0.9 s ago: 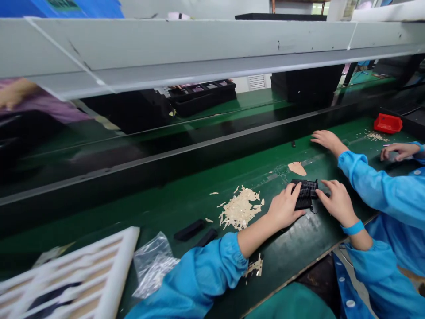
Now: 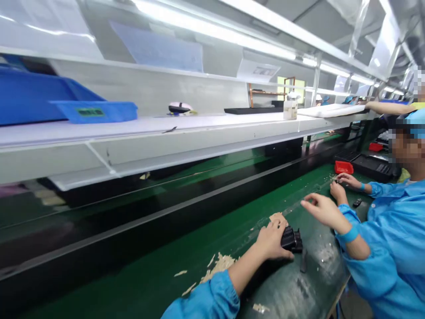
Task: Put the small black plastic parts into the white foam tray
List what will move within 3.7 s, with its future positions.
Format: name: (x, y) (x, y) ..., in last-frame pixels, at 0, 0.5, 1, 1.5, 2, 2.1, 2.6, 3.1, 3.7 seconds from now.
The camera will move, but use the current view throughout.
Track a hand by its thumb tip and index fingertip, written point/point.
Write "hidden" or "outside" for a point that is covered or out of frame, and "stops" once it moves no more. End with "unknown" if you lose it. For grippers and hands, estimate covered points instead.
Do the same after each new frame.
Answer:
white foam tray: (332, 110) (332, 110) (329, 110) (323, 113) (322, 112) (327, 111) (339, 121) (320, 170) (265, 192)
stack of black plastic parts: (291, 239) (294, 239) (293, 233) (292, 237) (293, 235) (293, 236) (295, 237) (295, 240) (284, 247)
left hand: (293, 263)/(287, 224) (300, 259)/(295, 226) (294, 231)/(293, 227) (297, 236)/(292, 227) (295, 236)/(292, 227) (298, 244)/(293, 227) (302, 251)/(296, 227) (301, 254)/(296, 231) (251, 205)/(252, 205)
right hand: (303, 204)/(305, 204) (326, 124)/(333, 120) (316, 117)/(320, 114) (310, 117)/(313, 115) (309, 116)/(312, 115) (313, 117)/(316, 116) (340, 143)/(343, 142) (327, 198)/(329, 199) (280, 234)/(283, 217)

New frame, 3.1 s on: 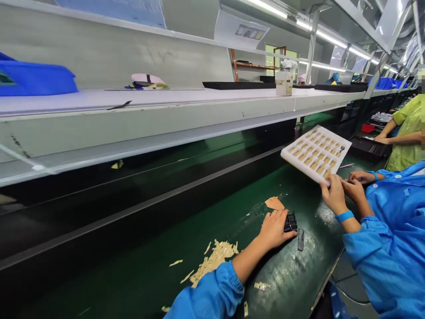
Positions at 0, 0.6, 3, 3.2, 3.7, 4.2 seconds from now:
white foam tray: (317, 153) (257, 178) (270, 192) (267, 194) (265, 197) (269, 196)
stack of black plastic parts: (290, 222) (280, 230) stops
left hand: (296, 235)/(291, 214) (243, 191)/(244, 192) (235, 194)/(238, 198) (229, 193)/(233, 197) (228, 197)/(230, 201) (232, 203)/(236, 200)
right hand: (322, 182)/(325, 182) (275, 220)/(279, 202) (302, 195)/(301, 195) (299, 198)/(297, 200) (297, 204)/(297, 206) (294, 189)/(295, 193)

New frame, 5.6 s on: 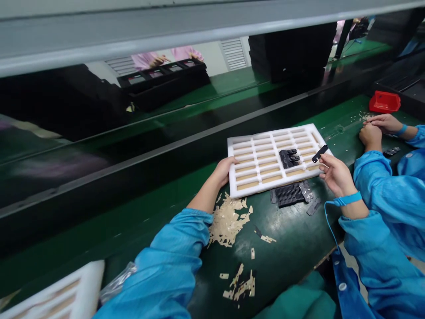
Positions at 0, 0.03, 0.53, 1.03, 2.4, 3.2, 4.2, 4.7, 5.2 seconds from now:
white foam tray: (278, 159) (278, 158) (278, 158) (279, 158) (276, 161) (275, 152) (290, 153) (293, 152) (298, 155)
stack of black plastic parts: (290, 195) (290, 195) (290, 195) (290, 195) (290, 195) (284, 190) (281, 194) (281, 167) (288, 154)
flat black plastic part: (320, 153) (320, 154) (320, 159) (334, 165) (194, 280) hidden hidden hidden hidden
left hand: (239, 163)/(244, 158) (239, 163)/(244, 158) (238, 163)/(244, 157) (239, 163)/(243, 157) (239, 162)/(240, 163) (237, 155)/(239, 153) (257, 147)/(259, 152) (258, 151)/(260, 156) (266, 157)/(262, 158)
right hand: (320, 156)/(321, 158) (320, 156)/(321, 158) (322, 161)/(322, 163) (331, 165)/(331, 168) (201, 292)/(200, 271) (276, 201)/(290, 183) (278, 206)/(284, 191) (276, 177)/(283, 164) (307, 181)/(315, 183)

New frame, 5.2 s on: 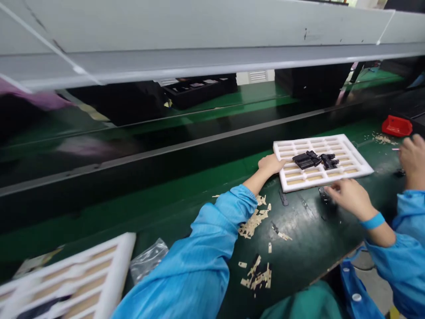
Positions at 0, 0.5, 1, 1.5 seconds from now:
flat black plastic part: (283, 198) (286, 193) (296, 205) (302, 216)
flat black plastic part: (324, 193) (320, 187) (312, 174) (312, 174)
left hand: (286, 160)/(283, 161) (289, 205)/(282, 191) (288, 209)/(293, 209) (303, 234)/(298, 207)
right hand: (325, 185)/(331, 189) (321, 190)/(327, 194) (332, 215)/(331, 205) (338, 219)/(338, 213)

